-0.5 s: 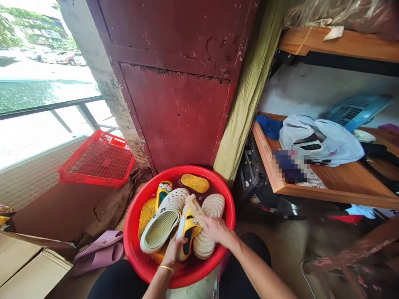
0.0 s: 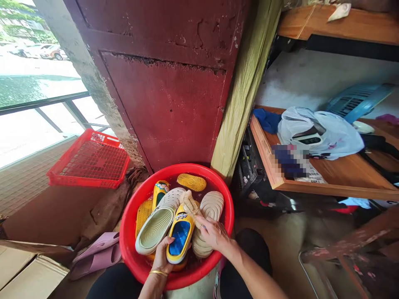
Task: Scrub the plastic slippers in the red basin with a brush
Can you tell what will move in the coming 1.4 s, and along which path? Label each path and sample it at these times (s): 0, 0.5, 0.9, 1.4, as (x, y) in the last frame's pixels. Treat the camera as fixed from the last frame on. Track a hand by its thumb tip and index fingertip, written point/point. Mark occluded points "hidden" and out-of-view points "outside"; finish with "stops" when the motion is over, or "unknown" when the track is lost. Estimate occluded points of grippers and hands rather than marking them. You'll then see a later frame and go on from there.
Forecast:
wooden scrub brush: (191, 205) (198, 199) (198, 193) (194, 199)
yellow slide with blue insole: (180, 236) (180, 235) (180, 234) (178, 227)
right hand: (205, 228)/(197, 217) (207, 227)/(199, 217) (207, 217)/(201, 206) (210, 221)/(201, 211)

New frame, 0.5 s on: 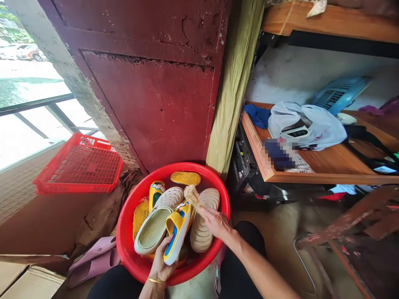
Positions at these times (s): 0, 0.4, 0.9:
yellow slide with blue insole: (177, 234) (177, 234) (175, 226)
right hand: (203, 224)/(195, 215) (203, 214)/(197, 204) (206, 218)/(197, 209)

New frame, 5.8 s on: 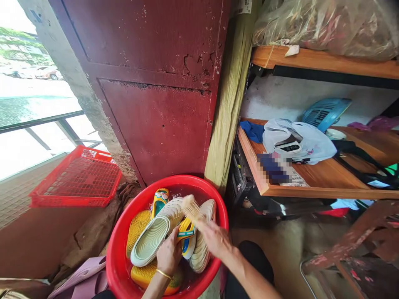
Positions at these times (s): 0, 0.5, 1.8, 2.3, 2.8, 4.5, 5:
wooden scrub brush: (193, 212) (185, 222) (202, 206) (199, 212) (198, 207) hidden (181, 240)
yellow slide with blue insole: (177, 244) (177, 244) (177, 244) (177, 244) (177, 244) (166, 234) (173, 236)
small yellow clog with teal insole: (186, 232) (190, 229) (195, 210) (194, 200) (187, 199) stops
left hand: (178, 241)/(179, 231) (182, 232)/(185, 232) (190, 217)/(185, 207) (191, 204)/(187, 204) (183, 218)/(182, 212) (154, 234)/(164, 232) unknown
right hand: (204, 233)/(196, 224) (204, 236)/(195, 224) (208, 225)/(203, 214) (203, 221)/(198, 217) (202, 221)/(199, 213) unknown

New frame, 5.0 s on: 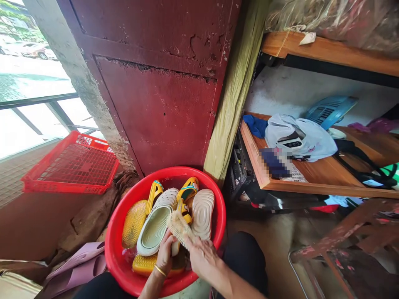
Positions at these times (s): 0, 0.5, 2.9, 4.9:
wooden scrub brush: (180, 228) (178, 222) (197, 196) (195, 194)
yellow slide with blue insole: (174, 224) (178, 226) (183, 228) (185, 201)
right hand: (194, 248)/(185, 231) (192, 243)/(183, 229) (203, 214)/(196, 207) (202, 213)/(198, 202)

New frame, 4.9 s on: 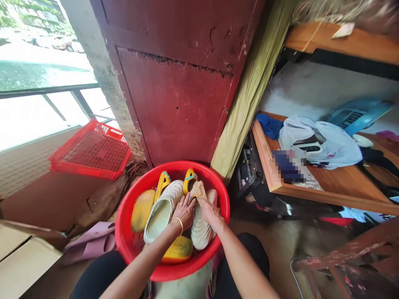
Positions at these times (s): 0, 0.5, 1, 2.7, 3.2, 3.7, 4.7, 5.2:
wooden scrub brush: (200, 192) (201, 197) (206, 203) (183, 209) (185, 207) (196, 206) (177, 208) (203, 197)
yellow slipper with green cartoon: (175, 249) (174, 274) (182, 262) (176, 221) (174, 220) (169, 219) (177, 208) (176, 216)
left hand: (189, 218)/(194, 203) (178, 272)/(188, 237) (175, 258)/(185, 236) (182, 230)/(181, 218) (177, 232)/(177, 215) (165, 225)/(165, 212) (167, 215)/(171, 206) (170, 221)/(169, 213)
right hand: (206, 210)/(202, 200) (206, 216)/(203, 204) (209, 219)/(206, 208) (192, 228)/(187, 219) (193, 230)/(187, 219) (200, 226)/(195, 214) (188, 225)/(182, 211) (204, 217)/(201, 206)

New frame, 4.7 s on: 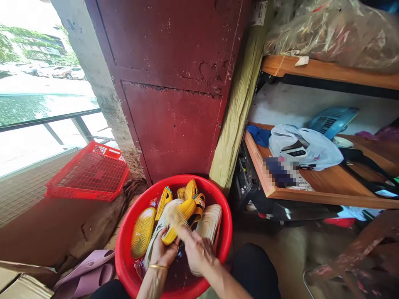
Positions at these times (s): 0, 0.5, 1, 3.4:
wooden scrub brush: (178, 222) (204, 208) (197, 228) (198, 223)
yellow slipper with green cartoon: (180, 220) (179, 229) (186, 232) (182, 238)
small yellow clog with teal insole: (164, 201) (164, 201) (164, 201) (165, 188)
left hand: (169, 231)/(172, 220) (172, 236)/(171, 227) (189, 232)/(189, 228) (159, 202)/(158, 202)
right hand: (191, 239)/(184, 224) (207, 229)/(203, 218) (203, 248)/(198, 239) (206, 243)/(202, 230)

